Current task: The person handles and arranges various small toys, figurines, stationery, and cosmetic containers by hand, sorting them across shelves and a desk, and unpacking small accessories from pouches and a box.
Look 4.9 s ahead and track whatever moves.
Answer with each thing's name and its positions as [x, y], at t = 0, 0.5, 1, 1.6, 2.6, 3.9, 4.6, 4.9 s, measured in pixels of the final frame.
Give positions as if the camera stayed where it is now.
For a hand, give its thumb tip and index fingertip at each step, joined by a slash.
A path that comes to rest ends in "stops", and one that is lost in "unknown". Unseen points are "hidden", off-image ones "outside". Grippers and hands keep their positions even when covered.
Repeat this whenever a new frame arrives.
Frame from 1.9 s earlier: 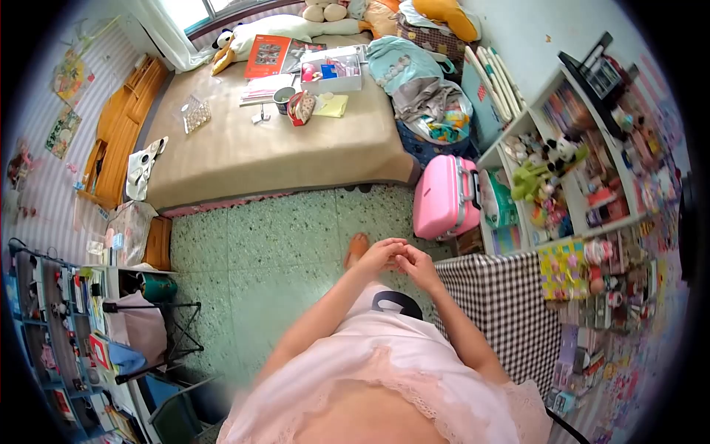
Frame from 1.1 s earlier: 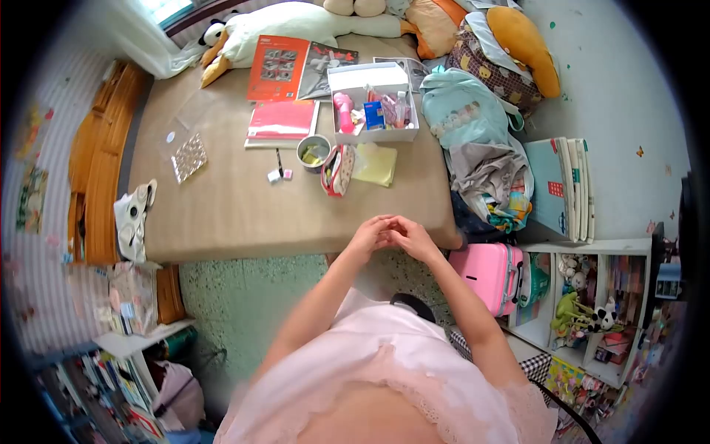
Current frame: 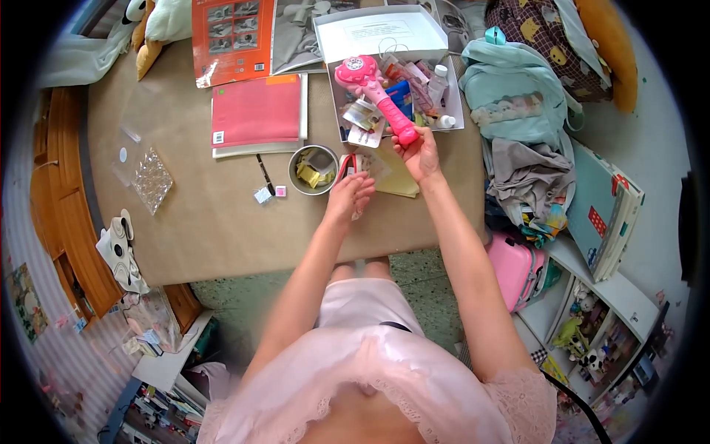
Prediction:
pink toy wand: [377, 98] [350, 115] [352, 110] [350, 102] stops
packaged pink card holder with orange header: [413, 84] [413, 84] [415, 83] [431, 81] [406, 119] [332, 96] [338, 105] [337, 107]
blue packet: [399, 100] [399, 100] [399, 100] [399, 100] [399, 100] [399, 100] [401, 104] [427, 113]
left hand: [358, 178]/[365, 174] [363, 134]/[355, 128] [356, 126]/[351, 120] [345, 118]/[341, 114] [351, 71]/[355, 68] [311, 99]/[306, 97] [316, 108]/[311, 105] [315, 109]/[309, 106]
right hand: [416, 125]/[399, 118] [392, 135]/[388, 133] [432, 92]/[435, 91] [458, 90]/[454, 89] [441, 119]/[433, 118] [440, 116]/[440, 117] [403, 108]/[407, 98] [430, 128]/[433, 125]

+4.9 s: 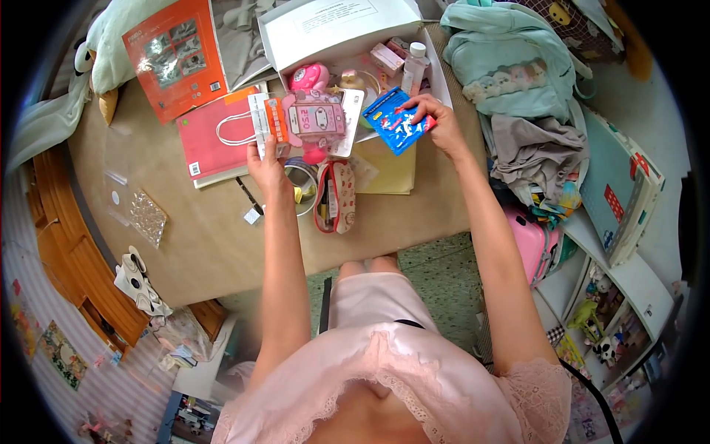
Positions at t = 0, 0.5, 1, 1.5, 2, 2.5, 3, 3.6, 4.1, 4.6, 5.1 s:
packaged pink card holder with orange header: [300, 120] [294, 120] [278, 116] [264, 122] [270, 120] [269, 125] [270, 123] [275, 121] [278, 121] [293, 107] [313, 119]
blue packet: [397, 120] [443, 84] [436, 80] stops
small pink toy card: hidden [381, 109] [381, 109] [387, 98] [406, 94] [400, 97] stops
pale yellow figurine: [352, 80] [352, 80] [352, 80] [352, 80] [352, 80] [352, 80] [352, 80] [352, 80] [358, 88] [390, 87] [380, 82]
left hand: [270, 135]/[265, 131] [266, 135]/[260, 132] [253, 135]/[247, 134] [241, 143]/[230, 138] [244, 142]/[233, 137] [242, 146]/[234, 142] [243, 145]/[232, 140] [249, 143]/[240, 138] [252, 142]/[246, 139] [266, 126]/[260, 122] [287, 132]/[283, 126]
right hand: [410, 126]/[413, 123] [456, 92]/[458, 93] [420, 98]/[432, 97] [396, 97]/[400, 91] [420, 94]/[425, 95] [398, 107]/[400, 99] [355, 115]/[361, 118] [371, 89]/[373, 75] [360, 88]/[360, 80] [402, 77]/[403, 81] [387, 68]/[392, 69]

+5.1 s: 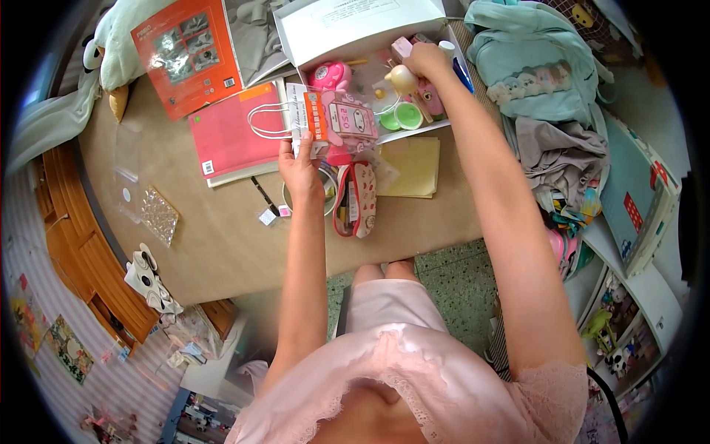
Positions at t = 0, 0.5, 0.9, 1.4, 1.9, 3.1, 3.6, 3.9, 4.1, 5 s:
packaged pink card holder with orange header: [335, 118] [352, 103] [366, 98] [366, 98] [366, 98] [366, 98] hidden hidden hidden hidden
pale yellow figurine: [403, 80] [426, 147] [449, 258] [453, 433] outside outside [491, 443] [520, 428] [527, 420] [558, 365]
pink Hello Kitty box: [404, 50] [415, 107] [429, 214] [440, 439] outside outside outside [536, 431] [543, 422] [570, 367]
left hand: [307, 130]/[303, 124] [354, 128]/[347, 125] [365, 162]/[434, 144] [417, 375]/[489, 359] [439, 418]/[489, 401] [508, 436]/[503, 434] [515, 435]/[512, 428] [540, 420]/[539, 415] [546, 410]/[544, 406] [562, 371]/[559, 365]
right hand: [411, 65]/[416, 67] [435, 134]/[441, 104] [447, 227]/[461, 209] [439, 395]/[494, 388] [445, 430]/[492, 425] outside/[501, 443] [499, 434]/[511, 431] [532, 424]/[533, 416] [537, 416]/[536, 411] [565, 359]/[560, 357]

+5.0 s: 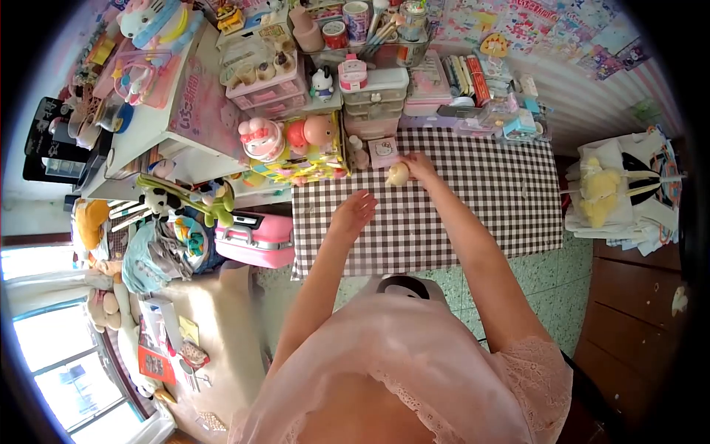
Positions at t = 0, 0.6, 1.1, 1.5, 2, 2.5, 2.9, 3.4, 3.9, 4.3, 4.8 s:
pale yellow figurine: [398, 174] [426, 164] [423, 164] [439, 163] [417, 156] [419, 163] [376, 145] [379, 149] [380, 150] [361, 114] outside
pink Hello Kitty box: [383, 152] [412, 138] stops
left hand: [357, 194]/[365, 191] [363, 190]/[372, 189] [401, 173]/[406, 173] [434, 164]/[429, 147] [426, 166]/[410, 149] [424, 177]/[409, 150] [379, 195]/[370, 187] [377, 192]/[372, 186] [373, 194]/[369, 188] [370, 192]/[368, 183] [357, 190]/[356, 179]
right hand: [395, 155]/[401, 163] [427, 151]/[426, 154] [429, 146]/[427, 153] [465, 138]/[445, 139] [434, 172]/[430, 161] [424, 176]/[423, 147] [380, 155]/[382, 136] [382, 158]/[382, 136] [383, 159]/[381, 138] [369, 127]/[367, 90] [245, 4]/outside

